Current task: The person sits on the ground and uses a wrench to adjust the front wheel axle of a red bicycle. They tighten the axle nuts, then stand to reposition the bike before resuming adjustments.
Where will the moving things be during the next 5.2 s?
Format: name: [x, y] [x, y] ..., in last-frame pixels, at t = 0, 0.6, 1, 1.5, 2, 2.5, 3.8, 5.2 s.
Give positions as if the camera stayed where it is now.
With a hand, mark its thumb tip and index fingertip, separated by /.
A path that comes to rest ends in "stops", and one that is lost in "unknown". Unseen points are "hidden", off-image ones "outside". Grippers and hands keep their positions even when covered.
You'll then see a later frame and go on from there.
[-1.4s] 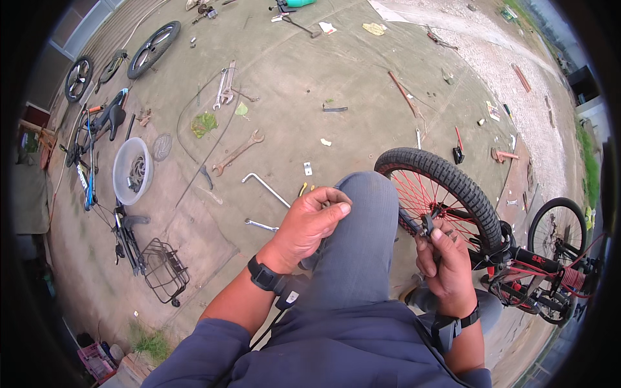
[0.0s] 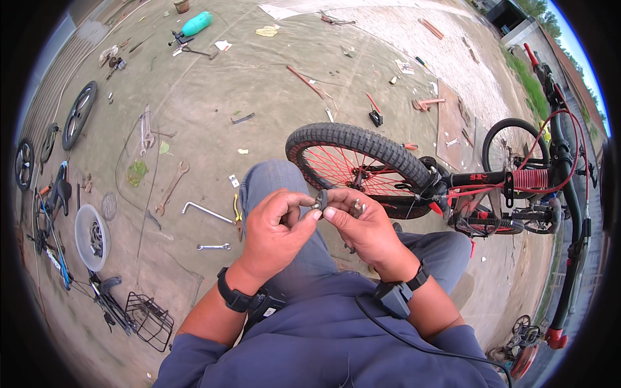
dark gray brake pad: [322, 200] [324, 202] [329, 204] [337, 202] [338, 202] [342, 201] [386, 200] [256, 18]
small steel wrench: [353, 227] [356, 230] [357, 229] [360, 231] [360, 231] [363, 228] [385, 220] [289, 33]
left hand: [314, 215]/[309, 204] [317, 217]/[313, 206] [309, 206]/[310, 203] [273, 196]/[277, 175] [270, 189]/[278, 178] [258, 183]/[272, 182] [273, 175]/[281, 165] [237, 207]/[241, 202]
right hand: [327, 210]/[319, 196] [330, 209]/[317, 199] [339, 204]/[321, 201] [349, 200]/[326, 202] [351, 201]/[327, 203] [355, 202]/[330, 202] [392, 204]/[375, 188] [268, 17]/[251, 25]

